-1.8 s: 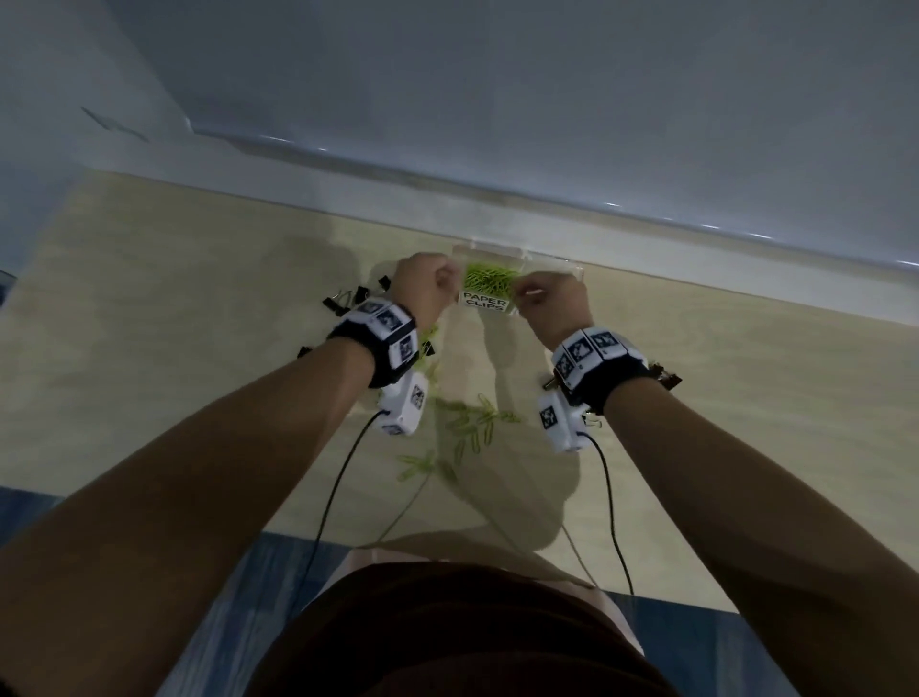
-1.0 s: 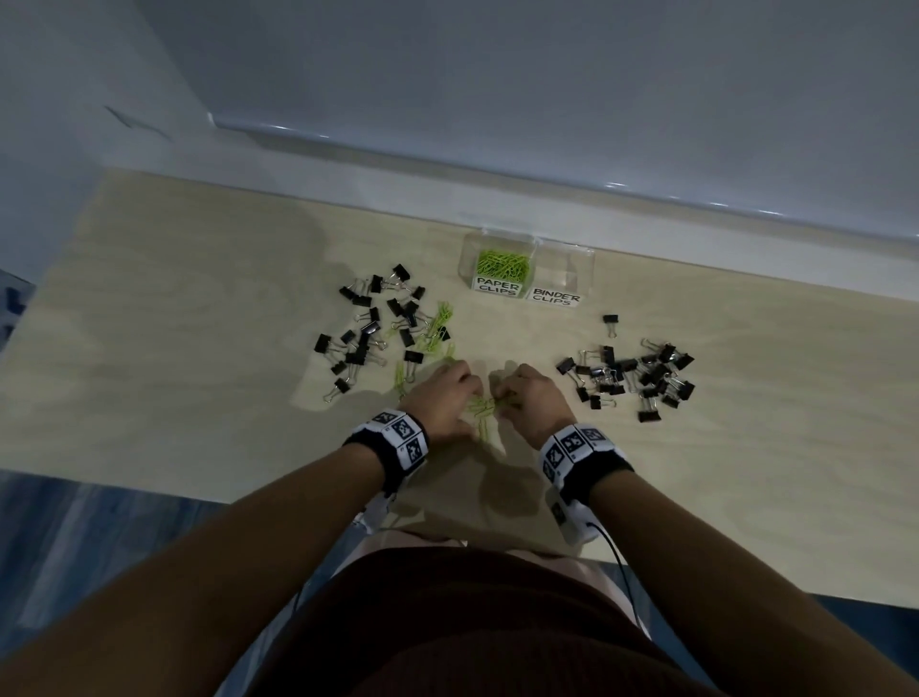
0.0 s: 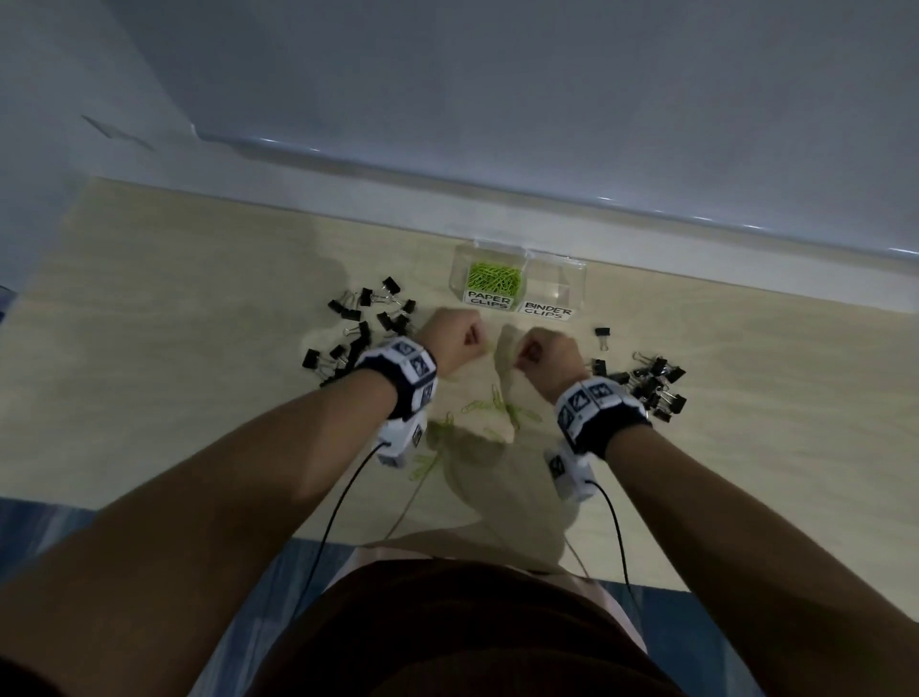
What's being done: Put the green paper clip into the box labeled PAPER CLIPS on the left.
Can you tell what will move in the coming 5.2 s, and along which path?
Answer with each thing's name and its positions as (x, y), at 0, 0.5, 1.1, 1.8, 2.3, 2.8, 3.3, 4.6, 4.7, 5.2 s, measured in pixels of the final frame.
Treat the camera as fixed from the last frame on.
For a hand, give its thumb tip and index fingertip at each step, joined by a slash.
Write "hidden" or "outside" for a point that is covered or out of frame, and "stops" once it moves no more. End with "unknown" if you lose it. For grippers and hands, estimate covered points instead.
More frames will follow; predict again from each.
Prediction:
bunch of green paper clips: (497, 408) (497, 408) (471, 414) (465, 414) (473, 400) hidden hidden hidden hidden hidden
left hand: (486, 346)/(482, 342) (479, 307)/(479, 286) (443, 443)/(447, 418) (451, 414)/(453, 397) (439, 398)/(451, 392) (479, 276)/(479, 279) (442, 373)/(443, 367) (368, 409)/(373, 395) (349, 393)/(356, 381) (393, 361)/(388, 351)
right hand: (521, 362)/(519, 358) (520, 307)/(515, 297) (497, 437)/(487, 406) (487, 428)/(480, 415) (507, 410)/(499, 397) (520, 278)/(517, 276) (497, 376)/(484, 375) (408, 376)/(412, 376) (433, 358)/(437, 360) (448, 348)/(435, 327)

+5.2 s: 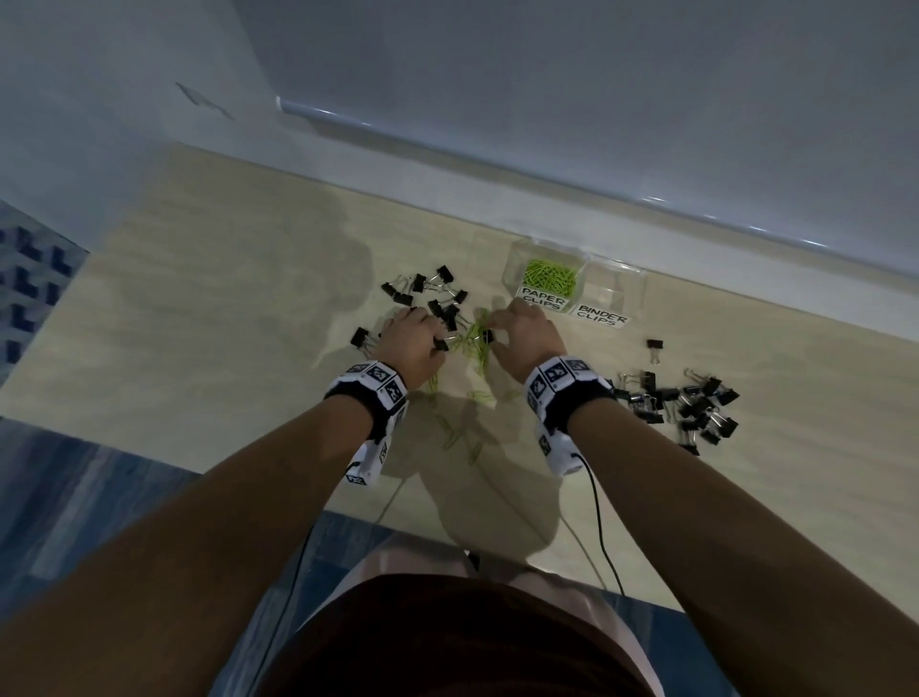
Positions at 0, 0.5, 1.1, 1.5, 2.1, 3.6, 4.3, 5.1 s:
cluster of green paper clips: (477, 339) (477, 354) (478, 352) (477, 371) (479, 396) (534, 409) stops
black binder clip: (488, 336) (519, 345) (552, 351) (579, 355) stops
left hand: (440, 349)/(436, 338) (412, 326)/(409, 318) (428, 348)/(428, 352) (451, 376)/(447, 370) (458, 399)/(468, 381) (496, 380)/(506, 370) (514, 335)/(519, 307) (475, 437)/(470, 370)
right hand: (497, 342)/(486, 320) (528, 348)/(522, 348) (497, 340)/(480, 308) (521, 410)/(491, 391) (525, 411)/(486, 377) (566, 372)/(565, 367) (575, 327)/(557, 324) (528, 446)/(545, 403)

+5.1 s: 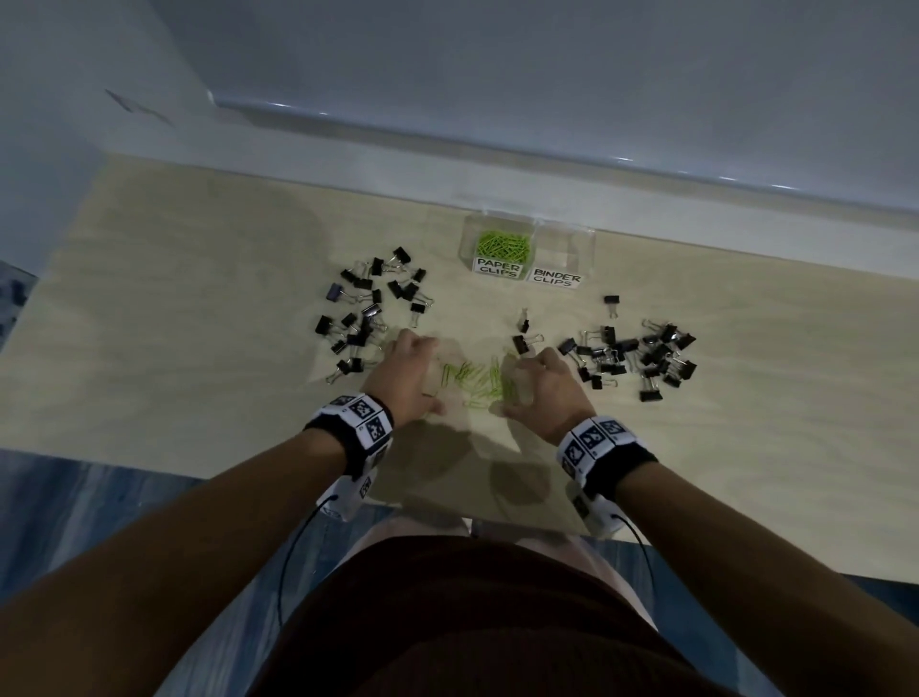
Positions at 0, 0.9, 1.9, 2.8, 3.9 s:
left hand: (446, 407)/(435, 344) (464, 366)/(461, 361) (429, 401)/(433, 379) (471, 351)/(490, 329) (455, 365)/(467, 355)
right hand: (498, 409)/(511, 367) (519, 365)/(512, 360) (517, 365)/(504, 355) (532, 392)/(523, 367) (510, 375)/(503, 352)

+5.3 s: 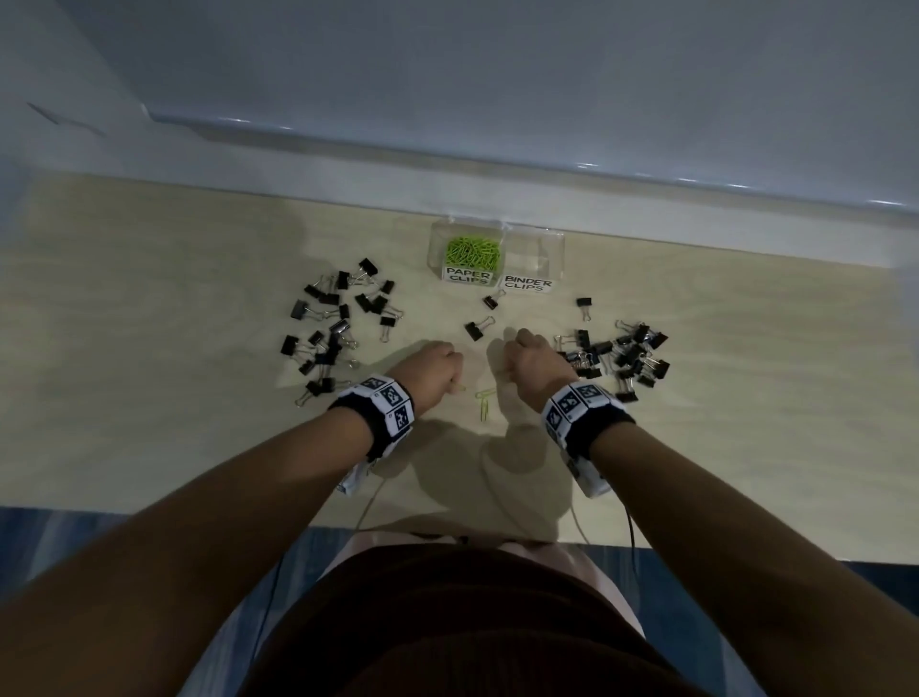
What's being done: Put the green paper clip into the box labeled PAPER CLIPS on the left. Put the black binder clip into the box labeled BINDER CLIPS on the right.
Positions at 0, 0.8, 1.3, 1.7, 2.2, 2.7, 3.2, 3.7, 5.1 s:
black binder clip: hidden hidden hidden hidden hidden hidden (416, 326) (454, 331) (498, 340)
bunch of black binder clips: (326, 349) (326, 349) (326, 349) (336, 353) (348, 357) (361, 362) (378, 378) (386, 378) (386, 378)
left hand: (447, 384)/(449, 379) (483, 410)/(476, 405) (466, 394)/(459, 392) (459, 230)/(464, 238) (365, 246)/(376, 244) (360, 350)/(347, 316) (366, 368)/(364, 350) (326, 378)/(356, 357) (531, 250)/(554, 232)
right hand: (528, 373)/(512, 355) (513, 397)/(498, 391) (529, 380)/(515, 377) (497, 246)/(491, 243) (487, 252)/(478, 257) (400, 310)/(381, 297) (427, 331)/(412, 316) (451, 333)/(453, 328) (506, 347)/(501, 338)

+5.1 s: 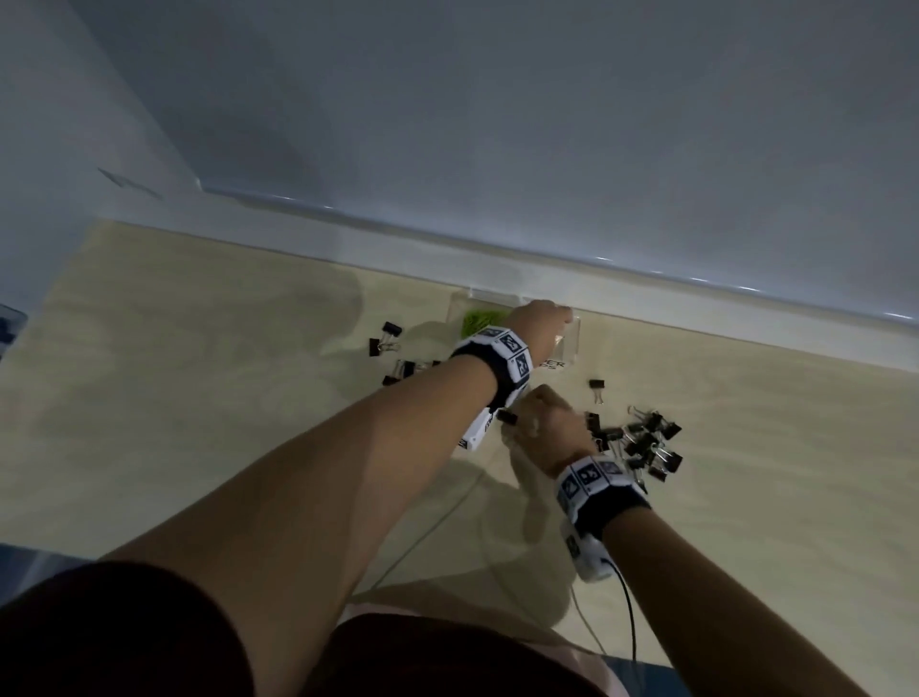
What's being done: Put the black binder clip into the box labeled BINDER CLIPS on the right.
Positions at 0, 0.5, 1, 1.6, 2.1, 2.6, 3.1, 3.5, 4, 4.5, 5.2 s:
black binder clip: (430, 368) (430, 368) (430, 368) (430, 368) (430, 368) (430, 368) (430, 368) (440, 390) (496, 377) hidden hidden
black binder clip: (392, 329) (394, 329) (377, 366) hidden hidden hidden hidden hidden hidden hidden hidden
black binder clip: (507, 417) (490, 397) (503, 411) (548, 355) hidden hidden hidden hidden hidden hidden hidden
black binder clip: hidden hidden hidden hidden hidden (540, 449) (531, 425) (523, 405) (561, 334) hidden hidden
bunch of black binder clips: (390, 449) (390, 449) (390, 449) (390, 449) (390, 449) (390, 449) (390, 449) hidden hidden hidden (413, 458)
left hand: (546, 334)/(570, 317) (391, 356)/(407, 330) (381, 378)/(384, 365) (371, 400)/(385, 388) (478, 367)/(486, 356) (538, 332)/(552, 321) (427, 391)/(429, 353) (431, 386)/(429, 380) (485, 379)/(481, 376) (463, 376)/(463, 365) (410, 484)/(397, 439)
right hand: (514, 426)/(510, 415) (502, 404)/(487, 386) (519, 419)/(500, 394) (547, 363)/(544, 348) (513, 432)/(513, 417) (543, 471)/(539, 445) (498, 450)/(492, 428) (520, 410)/(513, 408) (567, 356)/(552, 347) (512, 462)/(507, 451) (432, 474)/(414, 430)

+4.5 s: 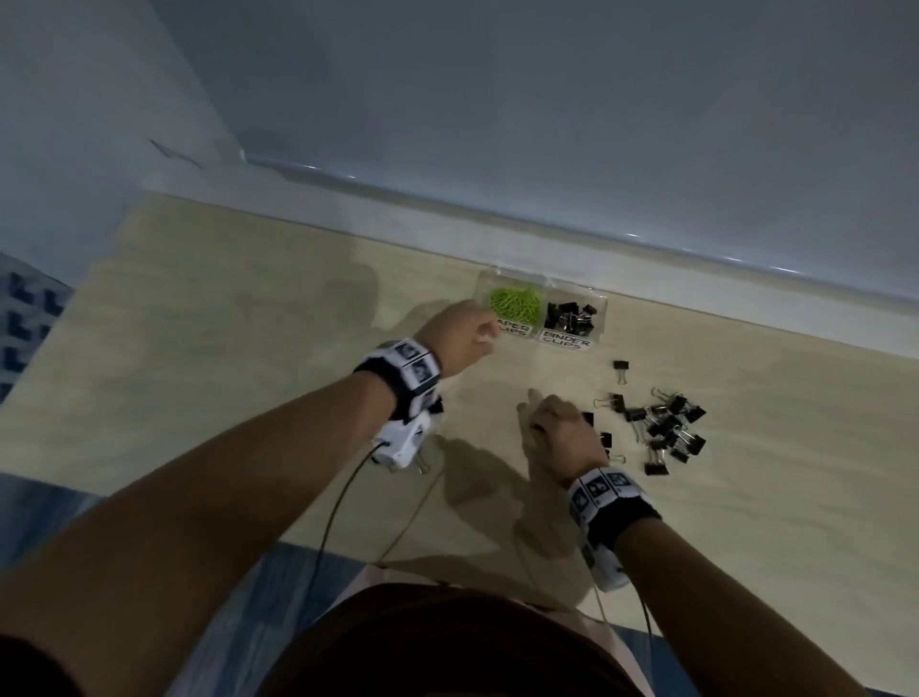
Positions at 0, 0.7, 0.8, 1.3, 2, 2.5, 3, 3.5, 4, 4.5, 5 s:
bunch of black binder clips: hidden (437, 430) (467, 429) (524, 428) stops
pile of black binder clips: (672, 425) (672, 425) (672, 425) (665, 419) (571, 419) hidden hidden hidden hidden hidden hidden
black binder clip: hidden hidden hidden hidden (487, 427) (487, 427) (487, 427) (480, 420) (563, 315) hidden hidden
black binder clip: hidden hidden hidden hidden hidden (576, 427) (575, 421) (584, 410) (590, 313) hidden hidden
left hand: (490, 349)/(490, 338) (434, 451)/(423, 409) (456, 448)/(453, 405) (453, 397)/(420, 363) (469, 410)/(475, 407) (474, 419)/(481, 417) (472, 418)/(473, 414) (470, 419)/(476, 413) (563, 327)/(563, 326) (572, 350)/(574, 352) (549, 379)/(552, 370)
right hand: (534, 436)/(529, 425) (455, 443)/(439, 401) (488, 439)/(471, 402) (651, 419)/(666, 396) (577, 404)/(558, 384) (571, 434)/(562, 425) (576, 429)/(565, 420) (581, 415)/(573, 414) (604, 324)/(585, 304) (561, 415)/(547, 390) (578, 385)/(575, 385)

